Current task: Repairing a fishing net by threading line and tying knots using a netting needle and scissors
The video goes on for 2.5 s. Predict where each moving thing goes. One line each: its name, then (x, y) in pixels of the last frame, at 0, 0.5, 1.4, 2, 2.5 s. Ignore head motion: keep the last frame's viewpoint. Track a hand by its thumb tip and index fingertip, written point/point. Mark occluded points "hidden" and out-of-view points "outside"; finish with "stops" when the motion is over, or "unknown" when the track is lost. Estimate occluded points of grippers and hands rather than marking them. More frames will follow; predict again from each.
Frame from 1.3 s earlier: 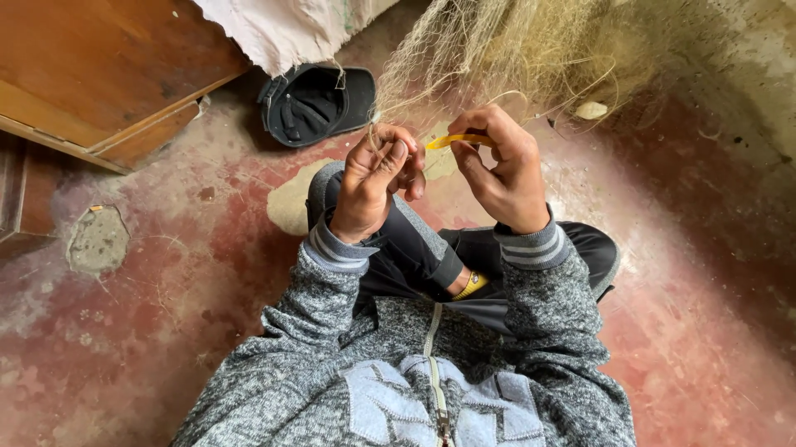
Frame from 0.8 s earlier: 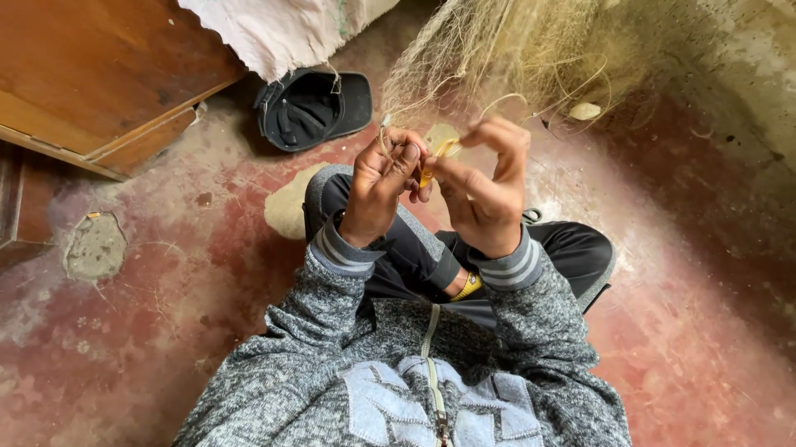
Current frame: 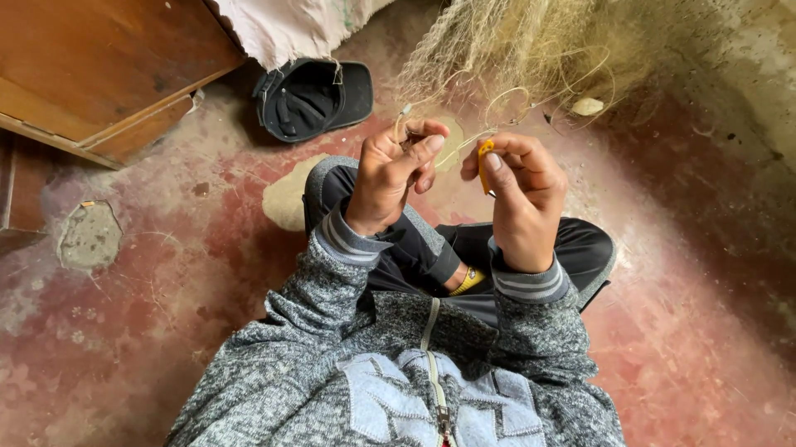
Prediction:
yellow netting needle: (486, 166) (469, 147) (463, 153) (458, 156) (423, 135)
left hand: (436, 140)/(443, 127) (432, 139)/(441, 134) (431, 147)/(438, 139) (431, 153)/(438, 149) (422, 147)/(433, 138)
right hand: (490, 156)/(486, 142) (465, 142)/(454, 132) (460, 147)/(452, 137) (449, 148)/(446, 122) (449, 138)/(430, 111)

